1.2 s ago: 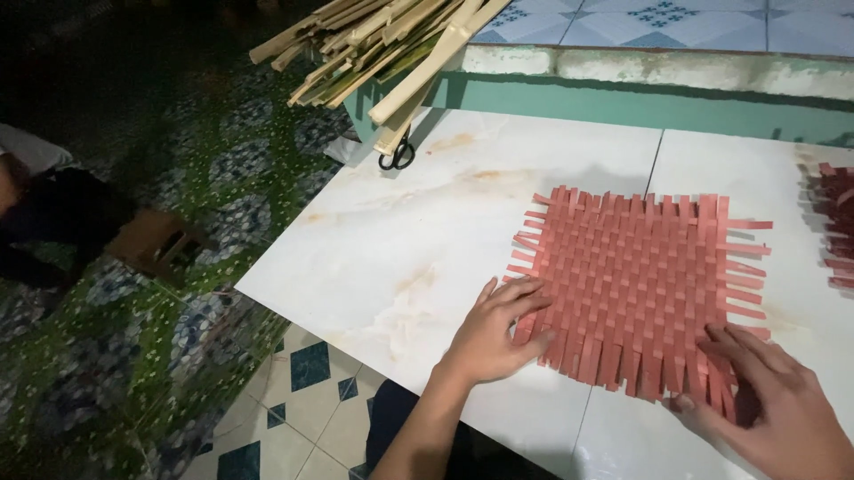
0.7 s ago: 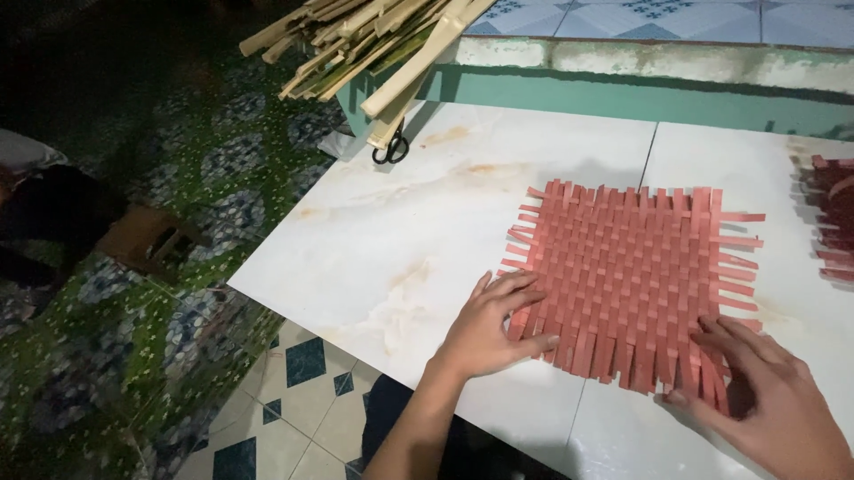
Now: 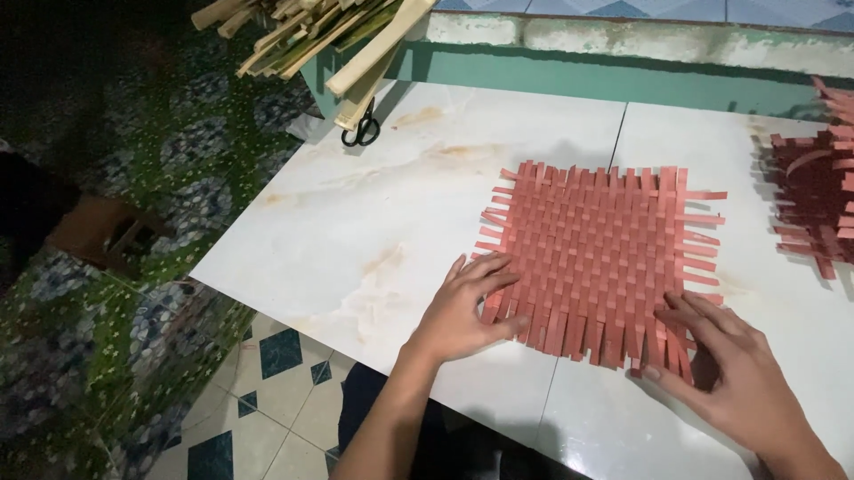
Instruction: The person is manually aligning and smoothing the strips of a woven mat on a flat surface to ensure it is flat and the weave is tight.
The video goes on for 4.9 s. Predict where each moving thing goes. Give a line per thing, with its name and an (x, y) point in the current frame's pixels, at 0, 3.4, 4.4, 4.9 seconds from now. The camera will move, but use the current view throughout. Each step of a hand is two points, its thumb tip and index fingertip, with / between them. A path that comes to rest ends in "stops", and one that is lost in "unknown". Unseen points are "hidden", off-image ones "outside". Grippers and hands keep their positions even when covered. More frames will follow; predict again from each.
left hand: (527, 322)/(521, 280) (510, 348)/(520, 282) (499, 325)/(525, 284) (501, 324)/(525, 283)

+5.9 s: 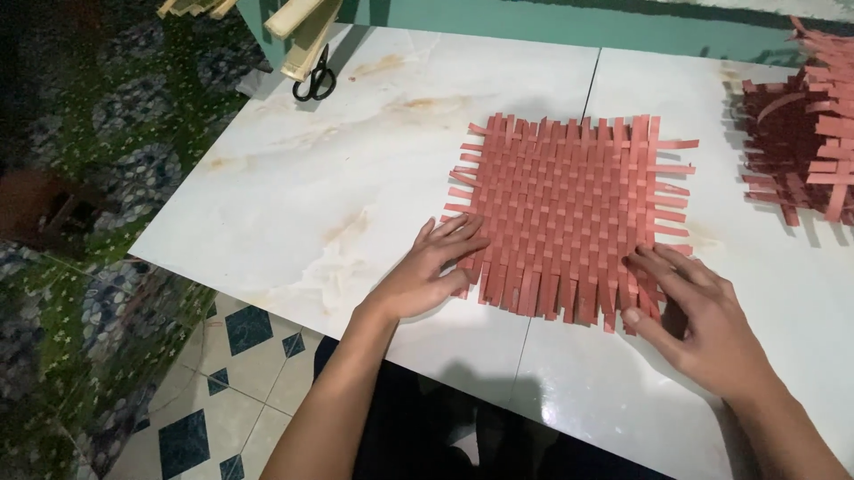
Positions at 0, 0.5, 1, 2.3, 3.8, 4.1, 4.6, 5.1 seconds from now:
red woven square mat: (562, 213) (562, 213) (562, 213) (564, 212) (564, 219) (566, 219) (564, 221) (553, 238)
left hand: (467, 273)/(492, 240) (469, 279)/(486, 227) (466, 256)/(485, 232) (472, 252)/(487, 234) (459, 209)/(464, 198) (459, 215)/(465, 202) (474, 222)/(463, 201) (452, 216)/(459, 218)
right hand: (626, 316)/(628, 261) (620, 319)/(621, 264) (637, 296)/(634, 256) (644, 288)/(642, 265) (700, 210)/(685, 221) (691, 210)/(685, 231) (688, 211)/(688, 241) (692, 206)/(682, 222)

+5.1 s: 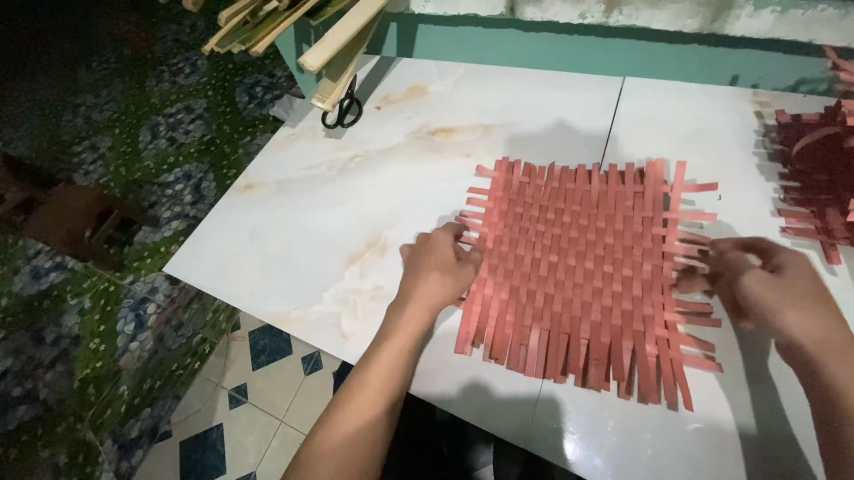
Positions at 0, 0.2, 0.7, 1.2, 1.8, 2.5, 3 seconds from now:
red woven square mat: (572, 269) (572, 269) (581, 257) (582, 254) stops
left hand: (468, 245)/(476, 247) (479, 234)/(482, 222) (511, 239)/(491, 204) (508, 236)/(495, 203) (509, 234)/(501, 209) (511, 225)/(506, 206) (513, 227)/(500, 202)
right hand: (721, 241)/(710, 257) (726, 235)/(723, 233) (705, 206)/(716, 234) (699, 221)/(694, 214) (697, 201)/(684, 214) (708, 195)/(675, 231) (703, 199)/(696, 214)

